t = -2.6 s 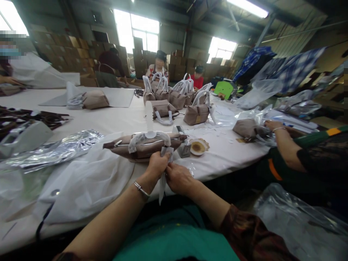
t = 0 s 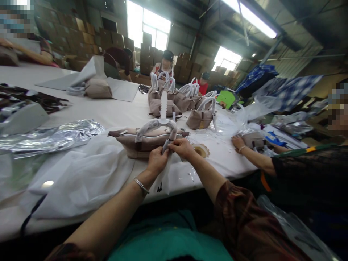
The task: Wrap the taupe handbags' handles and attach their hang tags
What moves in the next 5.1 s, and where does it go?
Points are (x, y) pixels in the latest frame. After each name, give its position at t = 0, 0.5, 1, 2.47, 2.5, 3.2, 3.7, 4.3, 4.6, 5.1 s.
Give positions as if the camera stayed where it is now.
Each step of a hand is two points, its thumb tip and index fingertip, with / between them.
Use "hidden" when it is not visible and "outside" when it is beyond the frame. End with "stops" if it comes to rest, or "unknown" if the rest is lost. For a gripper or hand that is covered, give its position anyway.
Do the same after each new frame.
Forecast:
left hand: (170, 149)/(170, 153) (169, 148)/(169, 151) (168, 150)/(169, 152) (170, 149)/(169, 152) (171, 149)/(169, 152) (167, 165)/(169, 171) (168, 179)/(166, 181) (168, 172)/(166, 178) stops
right hand: (169, 146)/(169, 149) (178, 148)/(176, 149) (168, 145)/(167, 148) (174, 149)/(177, 152) (175, 150)/(177, 153) (171, 146)/(173, 151) (172, 167)/(167, 174) (167, 165)/(165, 168) (172, 162)/(169, 164) (191, 145)/(191, 147)

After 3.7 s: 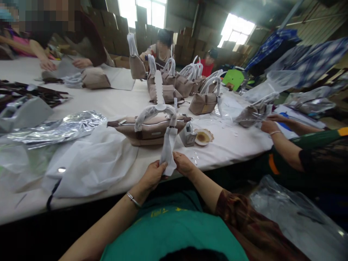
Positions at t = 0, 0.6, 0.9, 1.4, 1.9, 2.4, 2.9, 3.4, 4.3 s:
white protective wrapping strip: (169, 151) (168, 148) (167, 145) (166, 147) (166, 146) (170, 143) (171, 139) (170, 140) (168, 146)
left hand: (170, 162)/(168, 165) (169, 156)/(168, 162) (169, 157)/(168, 162) (168, 156)/(168, 160) (167, 156)/(166, 161) (167, 157)/(167, 162) (164, 158)/(165, 161) (163, 157)/(164, 161) (167, 154)/(168, 155)
right hand: (173, 151)/(168, 158) (168, 150)/(166, 153) (173, 147)/(170, 149) (192, 130)/(193, 132) (195, 139)/(193, 142) (167, 154)/(168, 159) (161, 152)/(167, 157) (163, 152)/(165, 156) (166, 153)/(168, 157)

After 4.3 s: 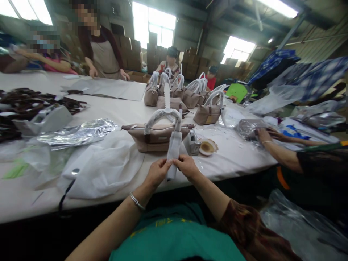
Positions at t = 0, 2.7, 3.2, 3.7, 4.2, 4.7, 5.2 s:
taupe handbag with hanging strap: (157, 137) hidden hidden (168, 144) (169, 148) (162, 150) (162, 149)
white protective wrapping strip: (173, 153) (164, 165) (164, 165) (171, 169) (174, 175) (179, 170) (179, 170)
right hand: (171, 159)/(174, 163) (206, 134)/(205, 135) (216, 122)/(215, 125) (225, 109)/(224, 113) (171, 142)/(172, 146) (159, 136)/(158, 139) (158, 136)/(156, 136)

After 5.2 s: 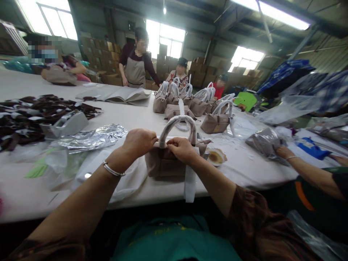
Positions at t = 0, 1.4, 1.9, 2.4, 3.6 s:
brown hang tag: hidden (168, 169) (171, 172) (170, 173) (175, 164)
left hand: (157, 140)/(155, 143) (165, 159)/(165, 163) (165, 154)/(166, 160) (166, 157)/(169, 157) (169, 153)/(171, 154)

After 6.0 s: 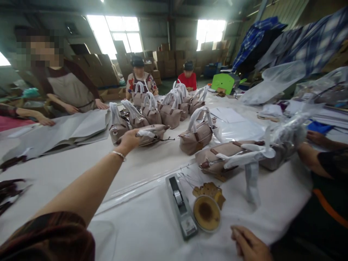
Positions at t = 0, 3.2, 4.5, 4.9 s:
taupe handbag: (150, 135) hidden outside outside

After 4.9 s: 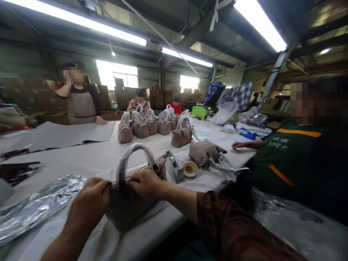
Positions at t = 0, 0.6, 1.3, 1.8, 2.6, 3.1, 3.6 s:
brown hang tag: hidden (149, 213) (136, 216) (134, 213) (136, 208) (136, 209) (137, 206)
left hand: (112, 185)/(115, 187) (136, 204)/(137, 207) (126, 204)/(129, 204) (128, 202)/(130, 203) (128, 193)/(130, 194) (128, 193)/(130, 197) (131, 192)/(133, 194)
right hand: (129, 184)/(127, 187) (132, 196)/(132, 198) (130, 189)/(129, 194) (131, 188)/(133, 191) stops

